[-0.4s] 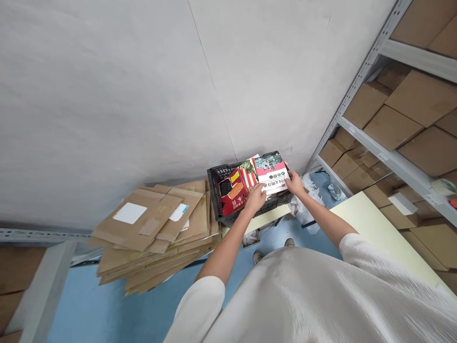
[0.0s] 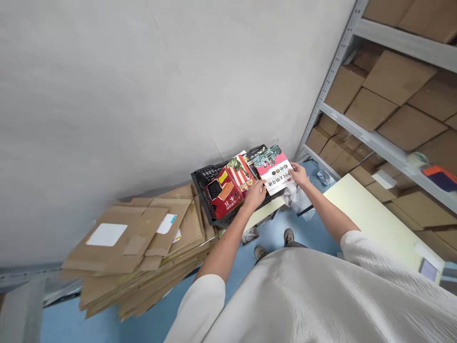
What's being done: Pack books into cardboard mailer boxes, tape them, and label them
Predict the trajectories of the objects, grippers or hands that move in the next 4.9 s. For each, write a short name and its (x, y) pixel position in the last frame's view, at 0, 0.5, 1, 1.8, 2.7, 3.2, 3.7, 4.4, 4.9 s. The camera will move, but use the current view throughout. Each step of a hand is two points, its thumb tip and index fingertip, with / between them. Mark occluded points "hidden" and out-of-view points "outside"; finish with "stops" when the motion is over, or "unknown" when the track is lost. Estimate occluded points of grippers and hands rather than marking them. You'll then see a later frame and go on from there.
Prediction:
pink and white book: (273, 169) (320, 176) (356, 197) (360, 203) (354, 194) (357, 195) (348, 190) (354, 191) (353, 182)
left hand: (265, 186)/(268, 181) (303, 189)/(307, 185) (345, 202)/(348, 201) (363, 192)/(362, 197) (347, 185)/(346, 186) (351, 188)/(350, 188) (351, 185)/(349, 186) (347, 183)/(346, 183) (356, 184)/(353, 185)
right hand: (289, 170)/(286, 165) (335, 181)/(334, 176) (370, 203)/(368, 199) (370, 200)/(366, 198) (360, 200)/(359, 204) (362, 193)/(360, 196) (353, 192)/(351, 192) (361, 192)/(361, 197) (352, 188)/(352, 185)

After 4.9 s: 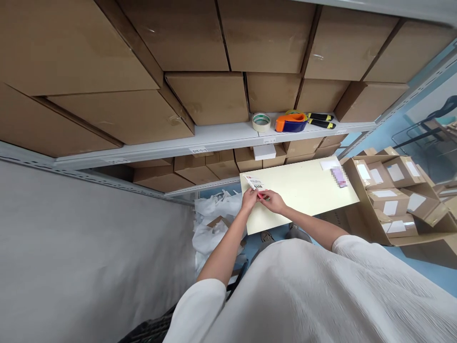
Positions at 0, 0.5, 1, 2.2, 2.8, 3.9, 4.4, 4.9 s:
pink and white book: (256, 187) (265, 195) (266, 197) (257, 187) stops
black and yellow utility knife: (322, 124) (322, 124) (322, 124) (322, 124) (322, 124) (326, 167) (327, 181) (333, 182)
left hand: (259, 187)/(258, 188) (255, 194)/(255, 192) (256, 204)/(257, 198) (253, 207)/(254, 195) (264, 212)/(264, 205) (291, 213)/(283, 202) (289, 219)/(281, 211) (289, 211)/(284, 203)
right hand: (261, 199)/(258, 195) (276, 199)/(279, 194) (282, 201)/(279, 199) (273, 206)/(267, 197) (322, 138)/(321, 131) (327, 174)/(328, 171) (328, 187)/(328, 184) (317, 151)/(313, 148)

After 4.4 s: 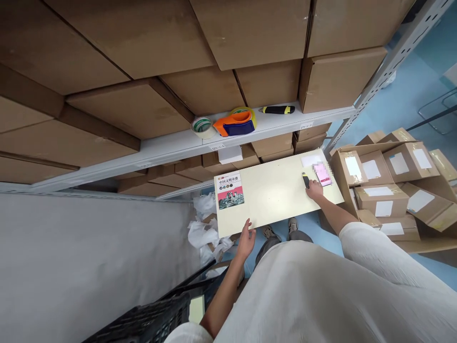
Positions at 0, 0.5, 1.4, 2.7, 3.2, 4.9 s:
orange and blue tape dispenser: (236, 123) (236, 123) (243, 131) (299, 182) (299, 180) hidden
left hand: (255, 228)/(250, 218) (254, 221)/(252, 211) (245, 225)/(247, 219) (264, 225)/(266, 221) (257, 216)/(258, 211) (192, 258)/(187, 254)
right hand: (308, 189)/(309, 184) (274, 156)/(272, 151) (252, 142)/(250, 133) (295, 192)/(296, 186) (285, 188)/(287, 184) (197, 234)/(196, 234)

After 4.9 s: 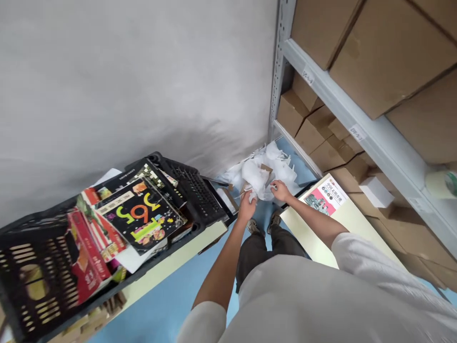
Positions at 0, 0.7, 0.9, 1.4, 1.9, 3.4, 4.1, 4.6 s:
white foam wrapping sheet: (253, 175) (250, 176) (249, 176) (251, 173) (251, 159) (318, 237) (311, 235) (311, 236)
left hand: (254, 198)/(254, 190) (252, 184)/(249, 178) (251, 183)/(248, 178) (253, 181)/(249, 174) (260, 172)/(253, 162) (295, 232)/(301, 234) (301, 233)/(306, 217) (300, 236)/(306, 216)
right hand: (272, 189)/(270, 186) (257, 174)/(256, 173) (256, 173)/(255, 172) (254, 167)/(251, 166) (264, 155)/(261, 154) (325, 255)/(329, 245) (311, 243)/(320, 235) (311, 242)/(322, 234)

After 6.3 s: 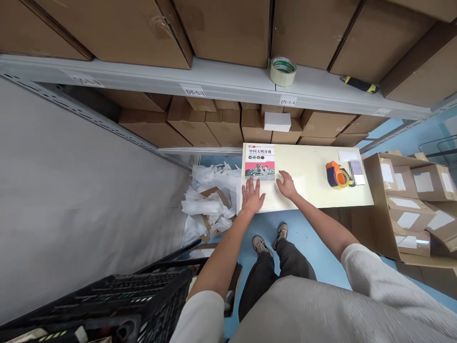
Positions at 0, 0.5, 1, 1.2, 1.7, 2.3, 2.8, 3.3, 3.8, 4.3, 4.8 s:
pink and white book: (260, 162) (259, 160) (259, 161) (267, 159) (300, 159) (300, 163) (274, 181) stops
left hand: (263, 194)/(258, 179) (263, 191)/(258, 178) (263, 192)/(258, 179) (262, 193)/(257, 181) (260, 192)/(257, 178) (270, 188)/(266, 176) (265, 185)/(261, 175) (270, 193)/(267, 179) stops
right hand: (278, 179)/(278, 169) (273, 167)/(272, 163) (271, 166)/(270, 165) (279, 164)/(278, 163) (308, 162)/(310, 162) (310, 167)/(309, 166) (287, 182)/(284, 182) (296, 183)/(299, 179) (294, 183)/(295, 182) (292, 179)/(289, 175) (285, 176)/(286, 167)

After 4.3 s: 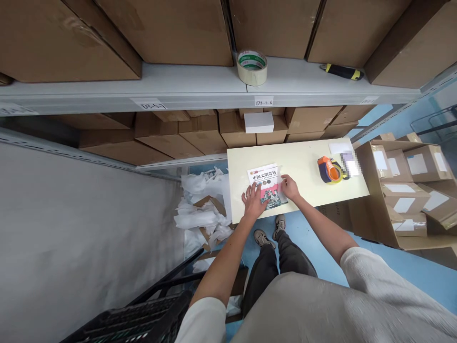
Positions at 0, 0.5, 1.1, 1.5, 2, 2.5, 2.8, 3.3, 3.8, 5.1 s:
pink and white book: (268, 187) (268, 187) (267, 184) (266, 183) (259, 187) (238, 192) (247, 187) (253, 183) (251, 181) (245, 168)
white foam wrapping sheet: (267, 198) (267, 196) (273, 191) (273, 191) (260, 193) (240, 198) (247, 194) (254, 189) (252, 187) (246, 174)
left hand: (267, 199)/(261, 184) (266, 198)/(261, 184) (274, 197)/(274, 189) (282, 193)/(275, 187) (258, 197)/(257, 188) (225, 204)/(226, 198) (231, 198)/(235, 193) (238, 193)/(237, 185) (247, 204)/(242, 185) (243, 196)/(240, 180)
right hand: (284, 181)/(281, 176) (277, 178)/(277, 168) (277, 179)/(281, 177) (277, 179)/(279, 177) (263, 175)/(266, 178) (261, 190)/(261, 188) (264, 188)/(263, 184) (270, 185)/(269, 180) (269, 199)/(262, 186) (268, 186)/(263, 177)

